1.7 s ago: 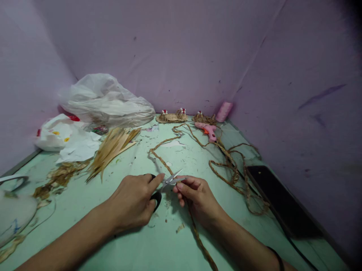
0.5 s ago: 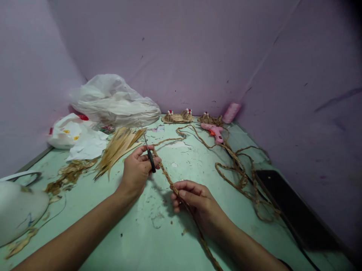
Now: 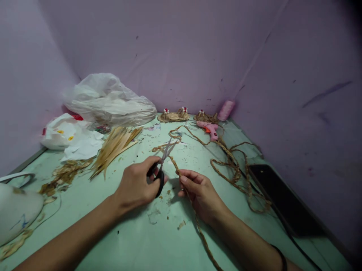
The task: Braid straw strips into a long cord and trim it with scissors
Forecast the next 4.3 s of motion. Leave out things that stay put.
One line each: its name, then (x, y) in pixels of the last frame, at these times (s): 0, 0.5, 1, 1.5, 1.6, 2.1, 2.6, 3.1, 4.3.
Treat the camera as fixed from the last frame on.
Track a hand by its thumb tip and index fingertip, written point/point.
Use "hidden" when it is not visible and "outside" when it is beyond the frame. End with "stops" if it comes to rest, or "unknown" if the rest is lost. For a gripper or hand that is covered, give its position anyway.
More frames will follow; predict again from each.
black-handled scissors: (161, 162) (167, 179) (168, 182) (168, 181) (168, 182) (168, 183) (169, 182) (167, 182) (156, 164)
left hand: (162, 178)/(162, 165) (157, 192)/(164, 172) (156, 193)/(167, 177) (159, 193)/(167, 173) (157, 193)/(167, 174) (156, 193)/(165, 184) (155, 195)/(166, 174) (153, 195)/(165, 175) (157, 179)/(159, 163)
right hand: (179, 178)/(179, 174) (179, 180)/(178, 173) (179, 181)/(181, 181) (177, 183)/(177, 179) (177, 184)/(177, 179) (179, 181)/(183, 182) (177, 184)/(179, 179) (178, 184)/(177, 181) (179, 184)/(174, 172)

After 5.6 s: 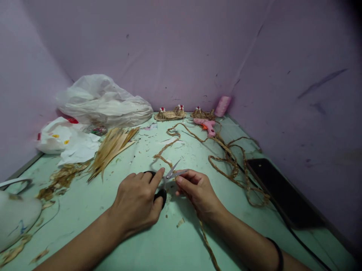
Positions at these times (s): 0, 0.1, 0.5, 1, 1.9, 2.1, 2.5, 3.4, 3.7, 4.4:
black-handled scissors: (165, 180) (166, 181) (167, 180) (161, 173) (161, 181) (161, 181) (161, 182) (154, 165) (157, 167) (158, 179)
left hand: (158, 194)/(163, 171) (159, 195)/(163, 171) (155, 196)/(163, 172) (153, 187)/(162, 178) (151, 192)/(163, 168) (149, 193)/(162, 169) (148, 193)/(162, 177) (146, 175)/(154, 166) (149, 179)/(159, 167) (145, 191)/(155, 175)

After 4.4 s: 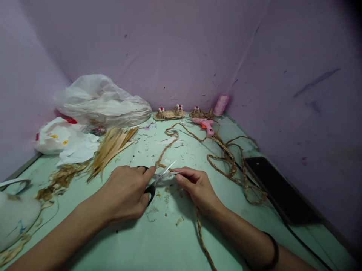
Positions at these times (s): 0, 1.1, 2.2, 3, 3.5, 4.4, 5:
black-handled scissors: (157, 178) (141, 155) (131, 152) (132, 153) (129, 153) (129, 155) (162, 182)
long braided straw cord: (174, 172) (173, 174) (169, 180) (163, 194) (164, 201) (162, 192) (180, 172)
left hand: (145, 190)/(154, 174) (146, 169)/(144, 158) (144, 158)/(136, 147) (143, 160)/(138, 147) (140, 162)/(136, 148) (139, 161)/(134, 148) (147, 196)/(158, 173)
right hand: (174, 176)/(171, 173) (173, 176)/(172, 176) (172, 178)/(162, 183) (162, 205)/(167, 200) (164, 202)/(158, 204) (161, 195)/(161, 195) (178, 176)/(181, 173)

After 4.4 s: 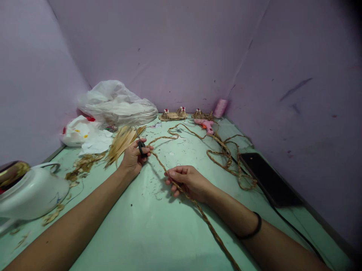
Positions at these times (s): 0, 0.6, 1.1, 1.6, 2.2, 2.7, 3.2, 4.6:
black-handled scissors: (141, 146) (168, 167) (164, 166) (163, 167) (155, 158) (156, 160) (149, 155) (158, 124)
long braided straw cord: (169, 175) (184, 159) (185, 157) (185, 157) (175, 164) (179, 164) (168, 156) (177, 154)
left hand: (149, 151)/(145, 141) (157, 177)/(166, 160) (154, 174)/(163, 159) (153, 174)/(165, 160) (164, 159)/(161, 154) (164, 161)/(161, 155) (159, 157)/(152, 150) (164, 130)/(159, 126)
right hand: (168, 176)/(167, 177) (182, 162)/(184, 160) (183, 159)/(185, 158) (183, 159)/(186, 157) (177, 168)/(175, 165) (127, 169)/(123, 165) (168, 162)/(171, 162) (177, 154)/(178, 158)

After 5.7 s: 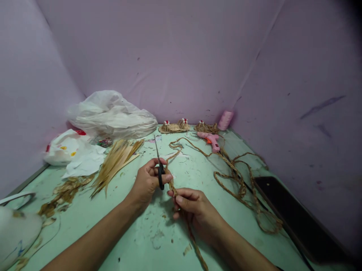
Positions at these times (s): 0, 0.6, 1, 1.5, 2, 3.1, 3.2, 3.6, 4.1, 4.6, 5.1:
black-handled scissors: (160, 169) (163, 191) (164, 192) (163, 193) (163, 193) (160, 187) (160, 187) (160, 187) (161, 186) (158, 183) (157, 183)
long braided straw cord: (175, 193) (189, 178) (186, 180) (185, 181) (186, 181) (187, 177) (188, 178) (186, 179) (185, 181) (188, 180) (196, 183)
left hand: (172, 176)/(165, 164) (154, 204)/(162, 184) (153, 204)/(164, 185) (153, 203)/(165, 185) (152, 202)/(164, 187) (150, 196)/(160, 179) (150, 196)/(160, 179) (151, 195)/(161, 179) (150, 194)/(161, 178) (150, 194)/(157, 176) (150, 196)/(158, 178)
right hand: (175, 198)/(170, 195) (187, 181)/(188, 178) (185, 186)/(185, 180) (185, 188)/(184, 182) (186, 187)/(184, 182) (188, 183)/(182, 179) (189, 183)/(183, 178) (187, 184)/(182, 181) (186, 186)/(180, 181) (191, 180)/(183, 179) (191, 191)/(191, 185)

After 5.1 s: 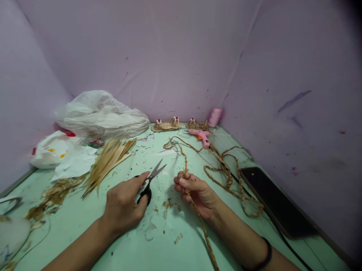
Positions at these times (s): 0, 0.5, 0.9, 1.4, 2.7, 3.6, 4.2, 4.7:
black-handled scissors: (149, 179) (155, 185) (155, 188) (153, 187) (156, 187) (155, 192) (146, 179) (151, 183)
long braided straw cord: (184, 175) (177, 177) (174, 179) (175, 178) (172, 180) (170, 189) (171, 184) (174, 184)
left hand: (143, 192)/(149, 174) (145, 198)/(154, 180) (145, 197)/(156, 181) (143, 194)/(154, 180) (145, 198)/(156, 176) (141, 201)/(159, 182) (138, 195)/(150, 175) (142, 196)/(151, 178)
right hand: (179, 183)/(180, 178) (174, 183)/(178, 178) (173, 187)/(176, 182) (173, 185)/(177, 180) (171, 189)/(166, 178) (175, 199)/(167, 196) (172, 189)/(172, 186) (174, 192)/(171, 185)

